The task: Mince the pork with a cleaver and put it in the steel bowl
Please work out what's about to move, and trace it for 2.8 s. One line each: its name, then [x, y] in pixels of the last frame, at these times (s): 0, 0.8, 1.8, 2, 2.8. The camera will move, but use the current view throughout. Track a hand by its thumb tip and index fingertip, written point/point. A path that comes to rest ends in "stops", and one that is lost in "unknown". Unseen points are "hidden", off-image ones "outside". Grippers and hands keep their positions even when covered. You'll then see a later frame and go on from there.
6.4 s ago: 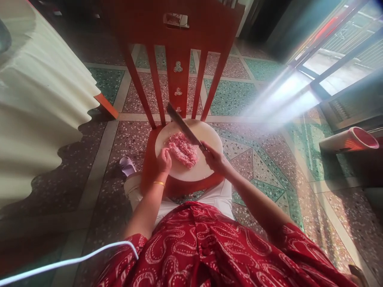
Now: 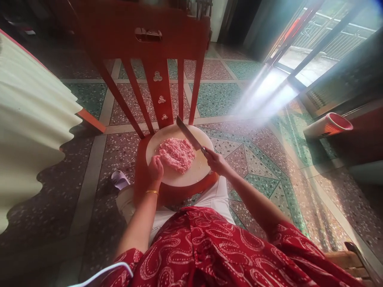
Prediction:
steel cleaver: [193, 141] [206, 144] [187, 161] [179, 130] [180, 120]
left hand: [157, 159]/[160, 157] [158, 159]/[160, 157] [156, 159]/[156, 157] [155, 159]/[157, 156] [143, 158]/[146, 153]

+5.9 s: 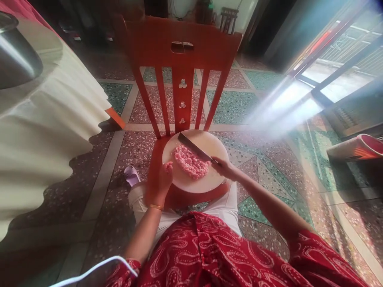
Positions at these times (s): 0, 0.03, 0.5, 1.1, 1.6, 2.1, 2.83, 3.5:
steel cleaver: [193, 147] [194, 147] [188, 137] [181, 149] [202, 167] [198, 123] [189, 133] [182, 142]
pile of minced pork: [191, 162] [191, 162] [191, 162] [193, 159] [194, 157] [183, 163] stops
right hand: [213, 164]/[209, 160] [214, 160]/[211, 157] [201, 131]/[203, 135] [193, 138]/[195, 138] [222, 176]/[215, 172] [211, 160]/[208, 151] [211, 169]/[207, 155] [201, 171]/[196, 158]

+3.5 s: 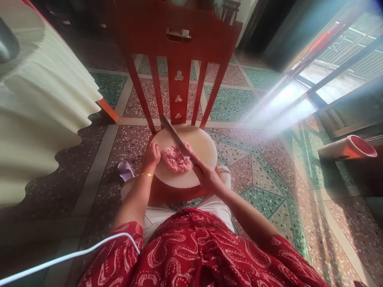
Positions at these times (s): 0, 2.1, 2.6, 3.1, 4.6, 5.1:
steel cleaver: [175, 137] hidden [181, 150] [182, 136] [180, 158] [184, 156]
left hand: [156, 147]/[158, 145] [155, 156]/[156, 153] stops

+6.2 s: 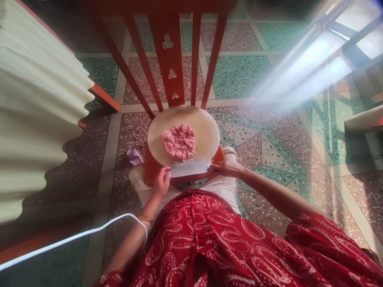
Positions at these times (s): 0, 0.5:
steel cleaver: [190, 167] [184, 145]
pile of minced pork: [178, 143] [178, 134]
left hand: [168, 172]/[170, 169] [160, 143]/[161, 142]
right hand: [214, 171]/[210, 167] [206, 145]/[205, 142]

